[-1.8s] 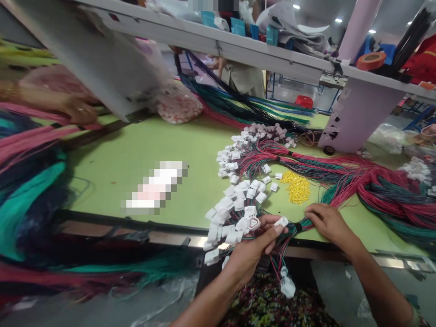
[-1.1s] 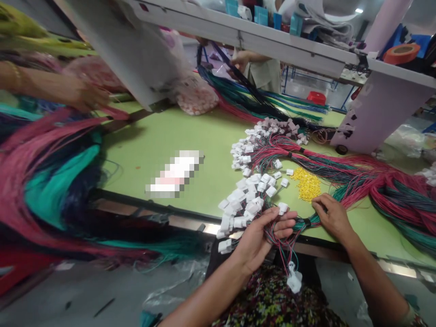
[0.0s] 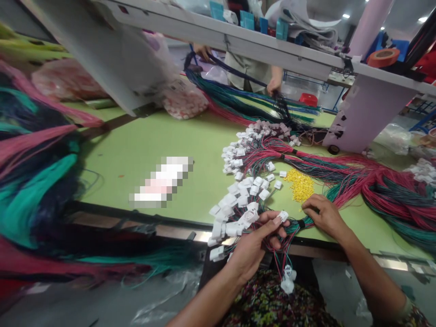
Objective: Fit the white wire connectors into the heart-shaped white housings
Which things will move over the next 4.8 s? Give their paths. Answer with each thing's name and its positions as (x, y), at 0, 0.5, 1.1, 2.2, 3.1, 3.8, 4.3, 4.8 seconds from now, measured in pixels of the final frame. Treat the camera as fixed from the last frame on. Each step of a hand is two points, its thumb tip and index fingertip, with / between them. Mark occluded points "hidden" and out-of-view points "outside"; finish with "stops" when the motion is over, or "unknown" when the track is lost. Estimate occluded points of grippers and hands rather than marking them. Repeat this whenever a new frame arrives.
left hand: (284, 217)/(284, 220) (286, 224)/(285, 217) (290, 232)/(288, 223) (289, 234)/(289, 225) (294, 232)/(295, 224) (293, 218)/(295, 224) (296, 227)/(295, 224) (299, 234)/(298, 231)
right hand: (306, 208)/(302, 211) (298, 212)/(294, 215) (299, 228)/(290, 227) (298, 228)/(292, 231) (295, 226)/(293, 225) (296, 273)/(298, 265) (298, 218)/(294, 211) (308, 224)/(300, 218)

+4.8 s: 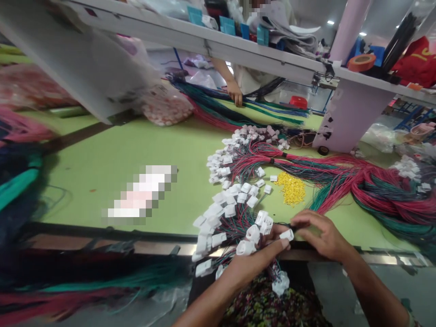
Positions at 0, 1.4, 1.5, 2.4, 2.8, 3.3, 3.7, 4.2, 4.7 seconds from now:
left hand: (290, 238)/(289, 235) (279, 224)/(280, 221) (279, 224)/(280, 222) (279, 224)/(280, 223) (280, 227)/(282, 222) (277, 236)/(277, 224) (277, 238)/(277, 225) stops
right hand: (299, 227)/(291, 222) (301, 206)/(300, 209) (302, 206)/(300, 209) (295, 208)/(294, 212) (292, 211)/(292, 215) (287, 231)/(281, 233) (285, 231)/(283, 233) (287, 229)/(284, 230) (289, 232)/(285, 236)

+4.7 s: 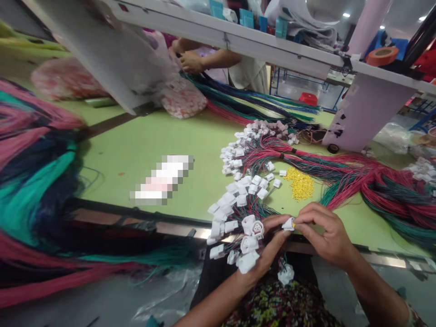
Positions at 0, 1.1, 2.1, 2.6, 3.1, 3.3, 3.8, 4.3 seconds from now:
left hand: (284, 232)/(286, 218) (286, 231)/(288, 220) (287, 231)/(288, 220) (271, 211)/(282, 216) (289, 221)/(287, 229) (289, 229)/(287, 232) (288, 229)/(291, 237) (285, 227)/(287, 236)
right hand: (297, 225)/(293, 228) (294, 224)/(295, 221) (293, 227)/(295, 219) (307, 299)/(302, 283) (321, 215)/(309, 208) (320, 214)/(313, 213) (315, 211)/(305, 212) (312, 209)/(301, 209)

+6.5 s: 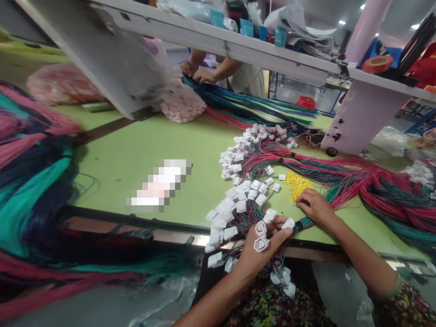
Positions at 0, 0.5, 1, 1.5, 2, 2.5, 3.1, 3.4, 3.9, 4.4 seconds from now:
left hand: (292, 230)/(290, 224) (292, 230)/(290, 224) (290, 230)/(288, 223) (286, 232)/(286, 224) (287, 234)/(289, 228) (293, 236)/(292, 226) (300, 251)/(303, 251) (297, 243)/(296, 233) (295, 237)/(292, 232) (290, 234)/(288, 224)
right hand: (298, 203)/(296, 206) (299, 203)/(297, 208) (297, 205)/(295, 209) (297, 228)/(289, 228) (293, 229)/(292, 230) (298, 237)/(295, 227) (300, 251)/(297, 236) (300, 226)/(294, 225) (294, 206)/(292, 210) (297, 228)/(293, 230)

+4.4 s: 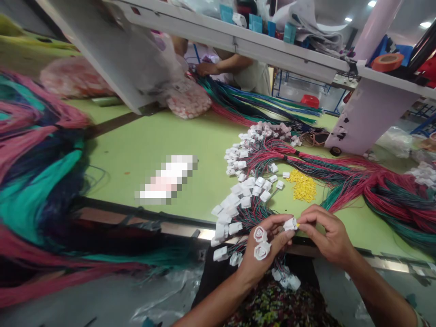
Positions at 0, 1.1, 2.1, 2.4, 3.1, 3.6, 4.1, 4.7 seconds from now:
left hand: (294, 231)/(292, 221) (294, 233)/(292, 224) (297, 233)/(296, 223) (292, 219)/(292, 213) (300, 238)/(302, 224) (299, 224)/(296, 221) stops
right hand: (301, 225)/(298, 227) (298, 227)/(297, 228) (297, 230)/(298, 222) (309, 254)/(307, 249) (302, 233)/(301, 227) (309, 204)/(305, 205) (305, 202)/(302, 204) (300, 203)/(294, 204)

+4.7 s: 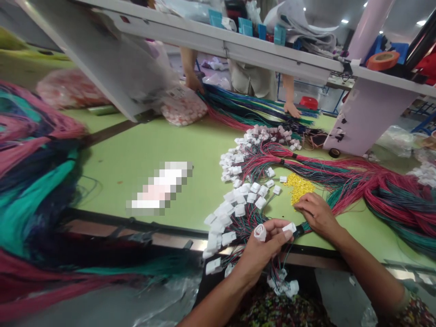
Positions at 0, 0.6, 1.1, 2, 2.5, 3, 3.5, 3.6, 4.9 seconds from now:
left hand: (294, 230)/(291, 228) (294, 231)/(291, 228) (292, 234)/(290, 225) (291, 237)/(287, 229) (289, 240)/(289, 232) (287, 238)/(288, 230) (288, 242)/(289, 231) (288, 241)/(290, 231) (297, 248)/(298, 237)
right hand: (298, 208)/(293, 209) (298, 207)/(294, 208) (294, 211)/(294, 213) (299, 235)/(291, 236) (297, 238)/(291, 238) (295, 234)/(293, 233) (294, 235)/(293, 234) (296, 235)/(295, 234) (306, 244)/(303, 246)

